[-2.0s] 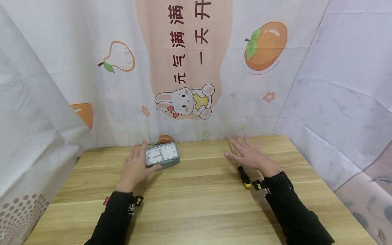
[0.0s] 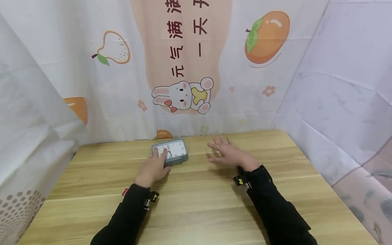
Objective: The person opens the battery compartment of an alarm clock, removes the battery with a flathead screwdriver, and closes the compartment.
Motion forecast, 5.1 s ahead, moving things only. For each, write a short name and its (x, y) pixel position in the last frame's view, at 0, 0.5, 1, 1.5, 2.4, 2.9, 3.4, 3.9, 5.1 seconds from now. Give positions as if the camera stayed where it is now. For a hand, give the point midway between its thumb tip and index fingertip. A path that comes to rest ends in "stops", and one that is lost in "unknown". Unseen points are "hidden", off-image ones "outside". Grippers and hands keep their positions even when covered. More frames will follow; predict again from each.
grey alarm clock: (170, 153) (176, 155) (187, 158) (193, 160) stops
left hand: (171, 159) (178, 162) (187, 165) (192, 168) (191, 168) (191, 169) (191, 170) (189, 168) (187, 164)
right hand: (212, 153) (210, 158) (209, 159) (204, 160) (207, 163) stops

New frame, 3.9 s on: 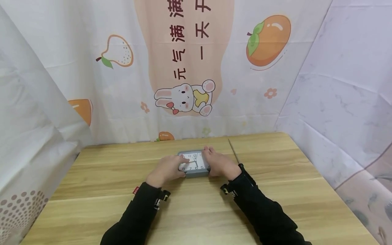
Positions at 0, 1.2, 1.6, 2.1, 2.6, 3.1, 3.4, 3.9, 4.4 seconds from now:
grey alarm clock: (195, 163) (196, 163) (195, 163) (195, 163) (195, 163) (195, 162) (195, 162) (195, 158) (195, 155)
left hand: (191, 169) (188, 166) (188, 166) (188, 165) (188, 165) (189, 166) (189, 164) (188, 157) (189, 155)

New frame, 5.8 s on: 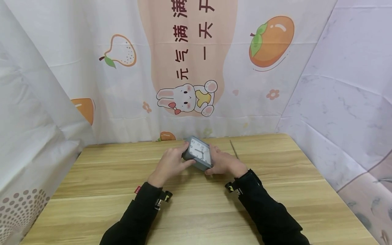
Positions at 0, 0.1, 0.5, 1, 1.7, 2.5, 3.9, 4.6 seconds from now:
left hand: (195, 153) (195, 152) (194, 152) (193, 152) (196, 153) (200, 155) (204, 158) (203, 158)
right hand: (210, 158) (210, 158) (209, 158) (208, 158) (207, 151) stops

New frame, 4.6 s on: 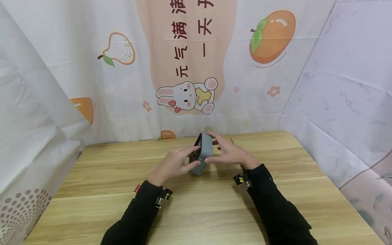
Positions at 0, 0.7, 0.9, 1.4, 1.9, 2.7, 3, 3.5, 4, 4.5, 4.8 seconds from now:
grey alarm clock: (202, 153) (201, 155) (201, 155) (201, 158) (201, 160) (202, 161) (201, 161) (201, 162) (200, 163) stops
black battery cover: hidden hidden (199, 157) (201, 160) (201, 162) (202, 164) (201, 164) (201, 165) stops
left hand: (203, 156) (201, 161) (200, 162) (200, 163) (193, 158) (195, 162) (195, 162) (195, 163) (193, 163) (197, 163) (199, 164)
right hand: (209, 146) (212, 147) (212, 149) (214, 157) (217, 159) (217, 161) (217, 161) (216, 162) (215, 159) (213, 160) (212, 162)

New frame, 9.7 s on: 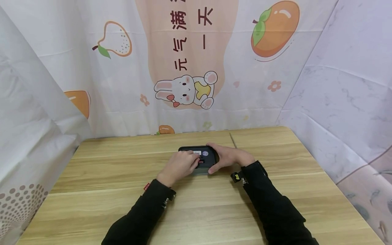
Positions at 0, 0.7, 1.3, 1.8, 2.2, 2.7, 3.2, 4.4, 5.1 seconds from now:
black battery cover: (200, 159) (200, 159) (199, 158) (198, 159) (198, 159) (198, 159) (198, 159) (186, 155) (173, 150)
left hand: (202, 160) (202, 160) (200, 160) (200, 161) (199, 162) (199, 162) (199, 162) (192, 158) (179, 152)

